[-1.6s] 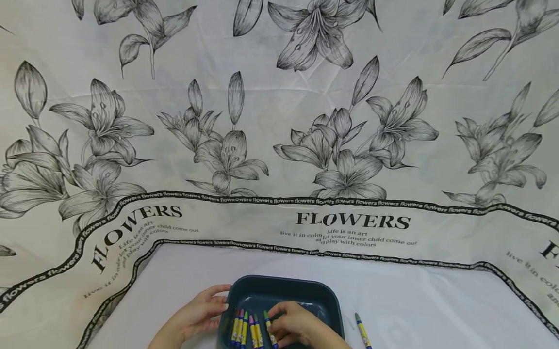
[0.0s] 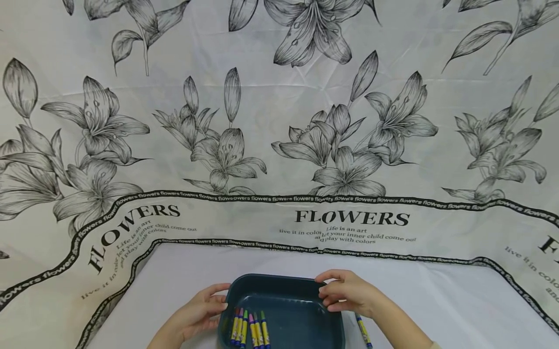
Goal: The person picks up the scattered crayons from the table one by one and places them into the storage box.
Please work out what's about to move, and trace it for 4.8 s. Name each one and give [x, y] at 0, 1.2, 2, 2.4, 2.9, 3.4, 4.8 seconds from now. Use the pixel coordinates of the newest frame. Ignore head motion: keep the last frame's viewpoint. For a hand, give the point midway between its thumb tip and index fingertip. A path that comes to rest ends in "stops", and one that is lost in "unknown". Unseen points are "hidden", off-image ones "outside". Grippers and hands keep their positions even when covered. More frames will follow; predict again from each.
dark green crayon with yellow wrapper: [363, 331] [363, 331] [363, 331] [363, 329] [359, 326] [357, 312] [325, 298]
right hand: [325, 284] [366, 296] [370, 319] [365, 322] [361, 317] [359, 301] [328, 284]

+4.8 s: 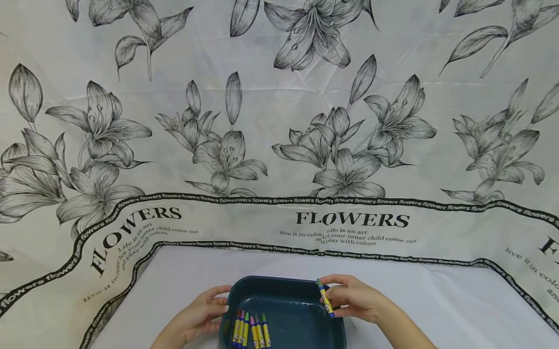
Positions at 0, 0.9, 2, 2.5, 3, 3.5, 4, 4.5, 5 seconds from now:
dark green crayon with yellow wrapper: [326, 300] [300, 305] [282, 327] [272, 331] stops
right hand: [329, 286] [305, 293] [287, 320] [286, 319] [287, 315] [296, 300] [313, 285] [334, 280] [355, 279]

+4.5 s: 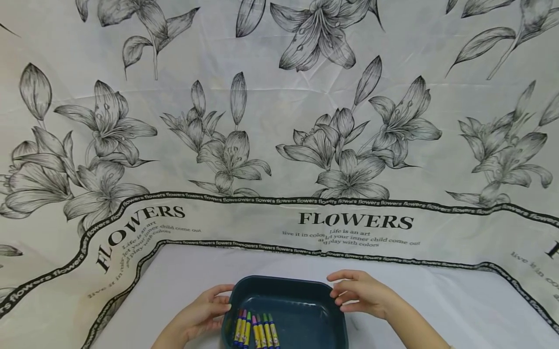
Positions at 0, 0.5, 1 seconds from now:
right hand: [336, 281] [358, 281] [376, 284]

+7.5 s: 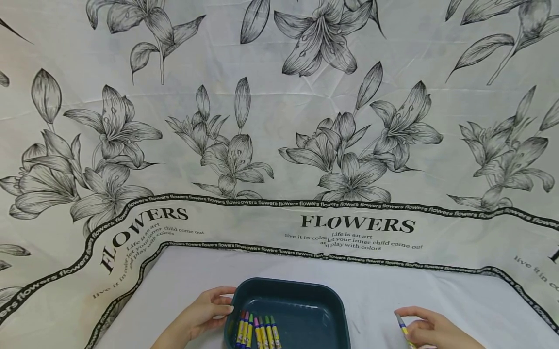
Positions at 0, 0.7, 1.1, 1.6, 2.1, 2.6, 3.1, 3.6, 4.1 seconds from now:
gray crayon with yellow wrapper: [406, 333] [381, 320] [366, 313] [340, 311] [318, 313] [307, 315] [290, 326] [281, 333] [281, 333]

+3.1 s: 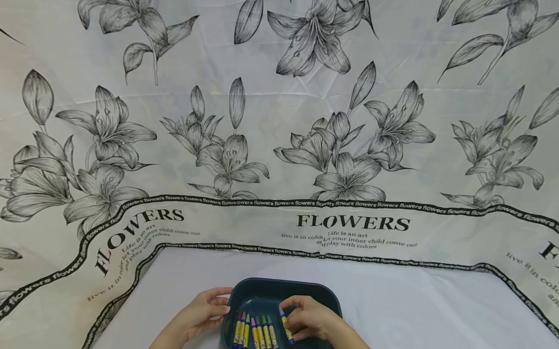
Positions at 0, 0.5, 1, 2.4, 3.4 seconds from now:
right hand: [290, 315] [288, 320] [296, 312] [353, 297] [387, 316]

